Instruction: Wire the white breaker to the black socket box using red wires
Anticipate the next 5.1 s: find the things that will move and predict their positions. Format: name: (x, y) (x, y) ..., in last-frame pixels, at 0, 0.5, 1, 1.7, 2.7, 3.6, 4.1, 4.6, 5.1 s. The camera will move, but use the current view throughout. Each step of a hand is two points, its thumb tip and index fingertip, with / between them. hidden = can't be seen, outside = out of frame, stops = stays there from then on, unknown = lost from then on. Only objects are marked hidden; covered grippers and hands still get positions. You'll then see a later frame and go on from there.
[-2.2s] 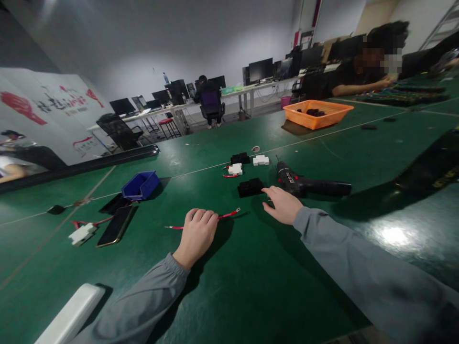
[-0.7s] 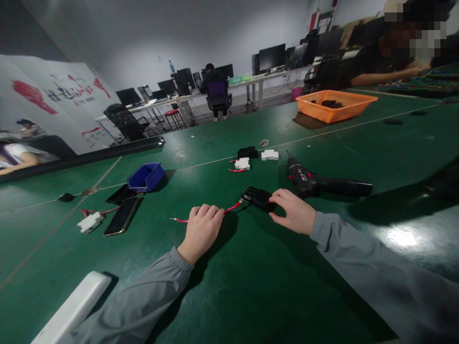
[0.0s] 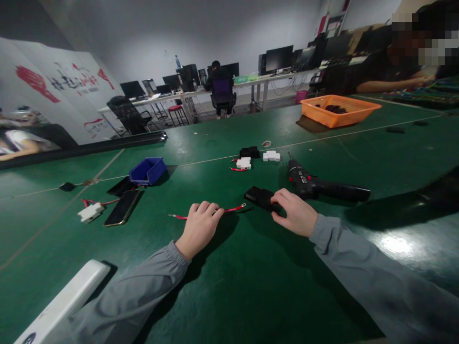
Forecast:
black socket box: (262, 199) (273, 198) (259, 207) (255, 208) (257, 208) (260, 208) (250, 210) (248, 210) (250, 202)
right hand: (275, 211)/(271, 205) (283, 191)/(285, 195) (271, 196)/(271, 203) (271, 200)/(270, 203) (280, 203)/(280, 203) (280, 201)/(282, 202) (244, 205)/(250, 204) (240, 206)/(244, 208) (302, 173)/(306, 171)

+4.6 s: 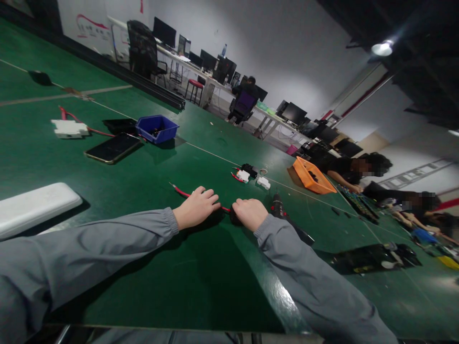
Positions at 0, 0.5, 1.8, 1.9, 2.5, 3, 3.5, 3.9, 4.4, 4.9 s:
black and red cordless drill: (283, 213) (282, 216) (279, 217) (279, 217) (279, 217) (279, 217) (280, 218) (286, 210) (287, 215) (289, 223)
right hand: (237, 208)/(237, 211) (285, 208)/(286, 208) (273, 223)/(277, 221) (273, 223)/(278, 221) (273, 223)/(277, 222) (273, 223)/(277, 221) (273, 223)/(277, 223) (278, 215)/(280, 212) unknown

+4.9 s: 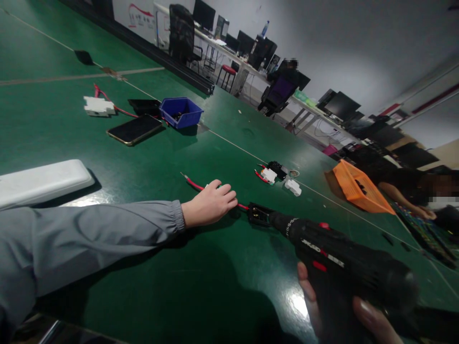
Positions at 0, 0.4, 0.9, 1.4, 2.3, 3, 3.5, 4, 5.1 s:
black and red cordless drill: (341, 268) (337, 264) (340, 262) (340, 260) stops
right hand: (360, 310)/(305, 272) (352, 293)/(311, 267) (353, 285)/(312, 267) (354, 283)/(312, 267) (355, 286)/(313, 265) (350, 277)/(307, 265) stops

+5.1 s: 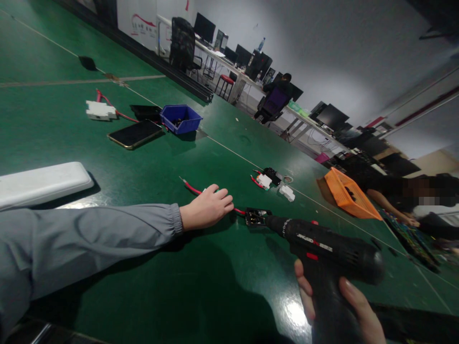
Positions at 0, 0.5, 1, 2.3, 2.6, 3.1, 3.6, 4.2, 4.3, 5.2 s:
black and red cordless drill: (331, 258) (330, 258) (332, 257) (335, 257) (347, 259) (321, 240) (310, 243) (313, 250) stops
right hand: (339, 275)/(301, 266) (339, 275)/(298, 265) (338, 271)/(300, 263) (341, 274)/(304, 264) (356, 280)/(314, 263) (306, 239)/(314, 245) (299, 245)/(305, 247) (268, 239)/(272, 220) (269, 239)/(270, 224) (277, 233)/(277, 227)

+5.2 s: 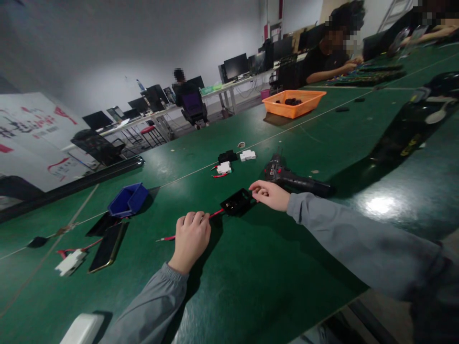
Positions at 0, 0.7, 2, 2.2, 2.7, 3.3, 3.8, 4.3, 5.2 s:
right hand: (253, 195)/(250, 191) (253, 202)/(248, 200) stops

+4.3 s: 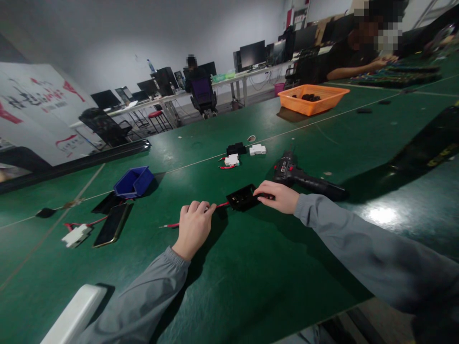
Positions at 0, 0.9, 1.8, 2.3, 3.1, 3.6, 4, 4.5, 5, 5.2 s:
left hand: (210, 212)/(216, 206) (211, 211)/(214, 207) (245, 278)/(244, 270) (253, 295)/(263, 281) (249, 284)/(246, 283) (249, 278)/(254, 275) (252, 286)/(260, 271) (254, 288)/(259, 266) (251, 285)/(254, 273) (250, 285)/(252, 272)
right hand: (260, 199)/(253, 196) (259, 199)/(253, 197) (251, 243)/(259, 247) (237, 290)/(216, 281) (238, 272)/(220, 255) (245, 294)/(221, 243) (237, 284)/(219, 245) (234, 283)/(217, 248) (228, 285)/(210, 251) (228, 282)/(209, 252)

